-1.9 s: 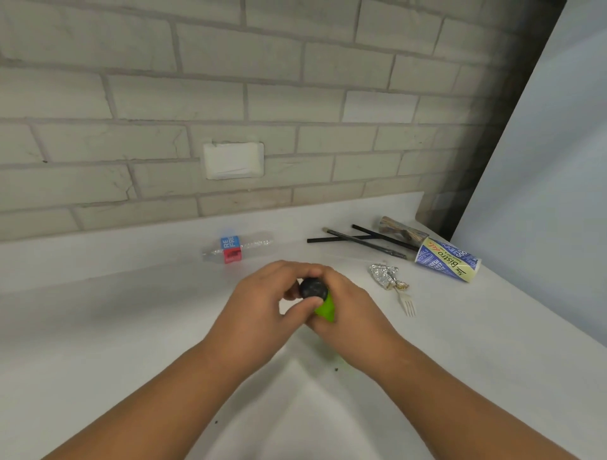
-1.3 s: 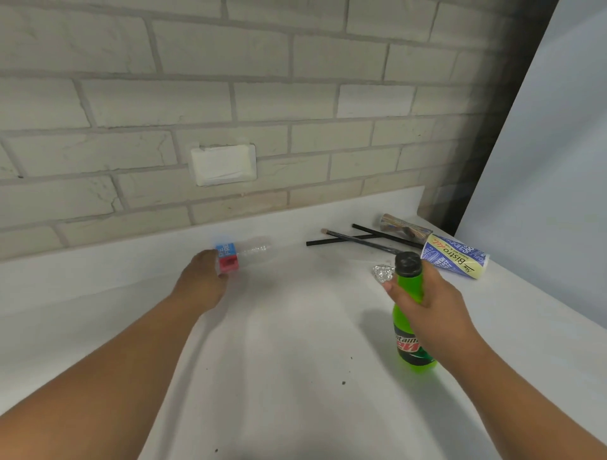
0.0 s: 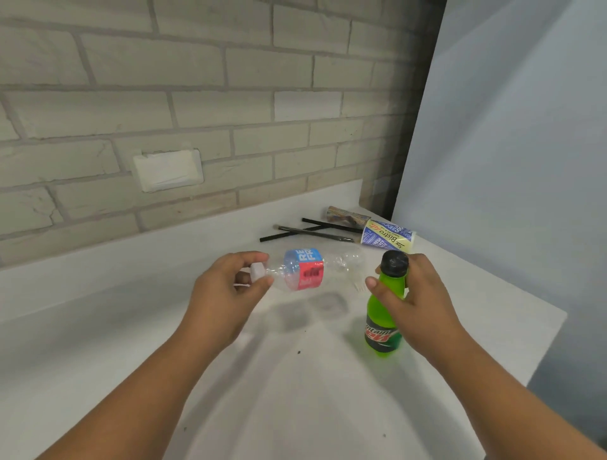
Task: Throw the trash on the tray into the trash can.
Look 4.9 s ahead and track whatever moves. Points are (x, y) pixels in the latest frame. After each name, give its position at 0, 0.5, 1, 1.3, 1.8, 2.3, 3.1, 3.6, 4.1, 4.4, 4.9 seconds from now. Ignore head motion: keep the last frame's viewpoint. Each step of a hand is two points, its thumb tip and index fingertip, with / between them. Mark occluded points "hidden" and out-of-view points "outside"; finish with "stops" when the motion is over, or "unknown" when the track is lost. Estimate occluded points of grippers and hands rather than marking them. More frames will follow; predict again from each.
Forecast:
green Mountain Dew bottle: (386, 308) outside outside outside outside outside outside stops
clear water bottle with red and blue label: (311, 269) (555, 361) outside outside outside outside outside outside hidden hidden hidden
left hand: (269, 276)/(270, 257) (465, 320)/(474, 294) outside outside outside outside outside outside outside outside outside
right hand: (367, 276)/(379, 269) (572, 300)/outside outside outside outside outside outside outside outside outside outside

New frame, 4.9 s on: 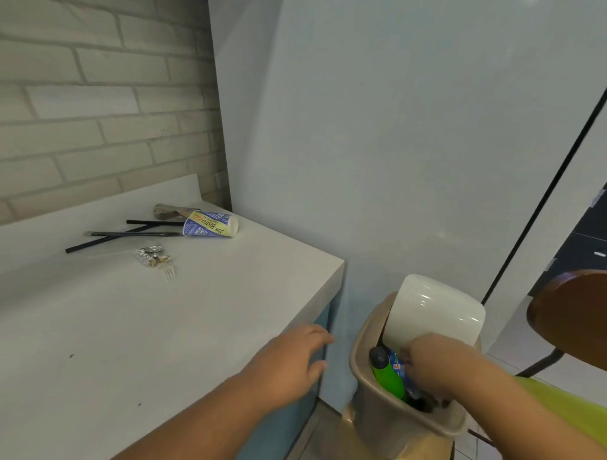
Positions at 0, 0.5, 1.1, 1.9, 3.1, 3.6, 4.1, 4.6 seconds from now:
crumpled aluminum foil: (153, 256) (153, 256) (153, 256) (128, 269) (19, 326) stops
clear plastic fork: (168, 269) (168, 269) (168, 269) (168, 269) (168, 269) (168, 269) (96, 298) (134, 301)
short white plastic utensil: hidden hidden hidden hidden hidden (138, 245) (103, 293) (151, 295)
left hand: (329, 353)/(339, 325) (157, 345)/(173, 329) (45, 351)/(54, 341) (69, 311)/(69, 286) (6, 340)/(6, 335) (6, 344)/(7, 336) outside/(5, 334) (5, 345)/(5, 337)
right hand: (403, 359)/(402, 359) (251, 340)/(251, 331) (162, 318)/(160, 324) (132, 267)/(116, 260) (154, 254)/(155, 242) (146, 249)/(144, 246) (118, 300)/(115, 299) (165, 299)/(153, 309)

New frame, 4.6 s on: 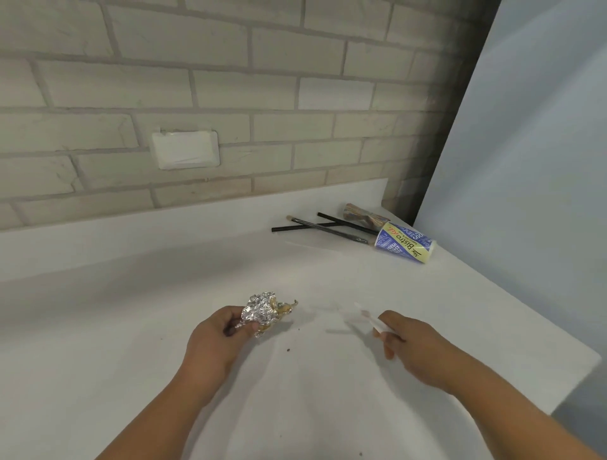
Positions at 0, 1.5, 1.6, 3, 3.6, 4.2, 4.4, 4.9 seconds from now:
crumpled aluminum foil: (265, 310) outside outside outside hidden hidden hidden hidden
left hand: (256, 324)/(258, 317) outside outside outside (421, 427)/(433, 426) (288, 359)/(299, 359) (285, 336)/(294, 334) (284, 297)/(290, 295)
right hand: (388, 332)/(380, 341) outside outside outside outside/(558, 452) (384, 384)/(376, 376) (367, 334)/(361, 334) (339, 261)/(327, 245)

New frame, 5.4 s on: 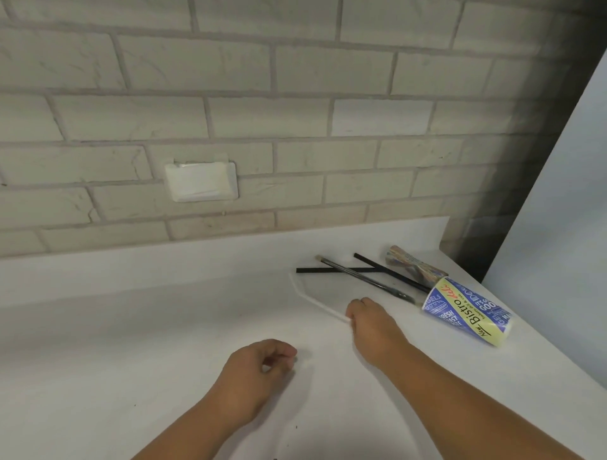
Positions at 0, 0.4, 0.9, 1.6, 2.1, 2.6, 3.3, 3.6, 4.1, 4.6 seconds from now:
white bendy straw: (322, 305) (254, 335) (249, 347) (265, 350) (240, 348) (239, 345) (229, 305) (211, 304) (194, 302) (199, 302)
black straw in clear wrapper: (367, 280) (367, 280) (358, 278) (269, 335) (257, 352) (254, 346) (246, 361) (239, 365) (224, 362) (228, 362)
black straw: (392, 273) (392, 273) (392, 273) (392, 273) (371, 263) (370, 285) (268, 303) (256, 324) (240, 324) (243, 323)
left hand: (291, 357)/(299, 354) (256, 324)/(274, 329) (254, 333)/(272, 336) (261, 327)/(279, 331) (233, 325)/(250, 327) (230, 319)/(249, 318) (262, 296)/(260, 289) (232, 292)/(241, 303) (212, 291)/(222, 306) (216, 291)/(225, 306)
right hand: (360, 321)/(348, 312) (308, 341)/(301, 342) (381, 308)/(370, 275) (289, 352)/(283, 350) (385, 286)/(379, 269) (390, 290)/(380, 276) (280, 315)/(276, 306) (306, 307)/(302, 295) (356, 284)/(341, 261) (355, 286)/(343, 266)

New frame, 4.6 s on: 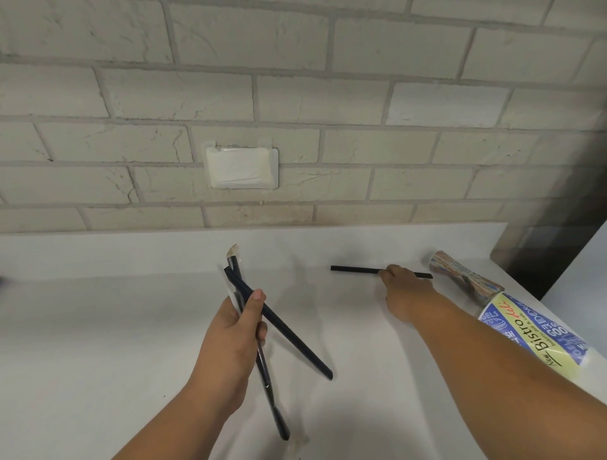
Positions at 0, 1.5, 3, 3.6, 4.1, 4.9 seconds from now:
white bendy straw: (234, 297) outside hidden hidden hidden hidden
black straw in clear wrapper: (263, 365) outside hidden hidden hidden hidden
black straw: (281, 325) outside hidden hidden hidden hidden
black straw: (381, 271) outside hidden hidden hidden hidden
left hand: (253, 288)/(261, 304) (282, 414)/(313, 421) unknown
right hand: (396, 292)/(382, 268) outside unknown

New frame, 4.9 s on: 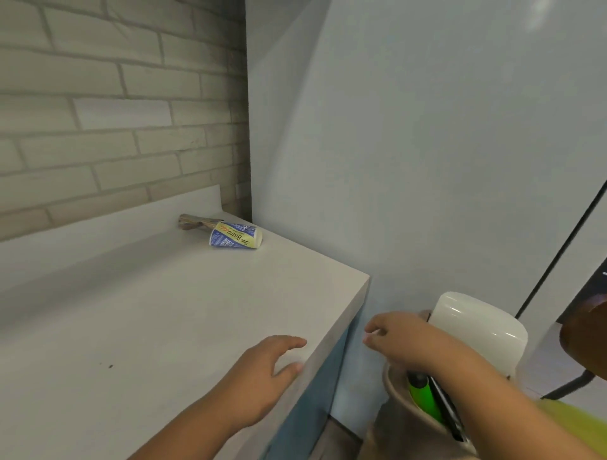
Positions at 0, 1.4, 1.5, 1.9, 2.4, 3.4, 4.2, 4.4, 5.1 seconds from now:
blue and yellow paper cup: (236, 236) (232, 236) (233, 237) (227, 249) (161, 282) (117, 307) (117, 306) (115, 307) (190, 324)
twisted printed wrapper: (198, 223) (198, 223) (198, 223) (198, 223) (198, 223) (197, 221) (205, 242) (213, 257) (303, 301)
left hand: (302, 358)/(311, 337) (159, 293)/(168, 286) (158, 289)/(165, 281) (161, 295)/(168, 287) (158, 281)/(163, 283) (116, 303)/(111, 293) (115, 301)/(108, 293) (116, 302)/(107, 294) (180, 330)/(174, 316)
right hand: (362, 333)/(363, 328) (240, 242)/(241, 221) (238, 243)/(241, 220) (234, 261)/(236, 239) (178, 297)/(181, 268) (212, 232)/(207, 212) (204, 251)/(198, 228) (213, 265)/(199, 240) (298, 316)/(291, 275)

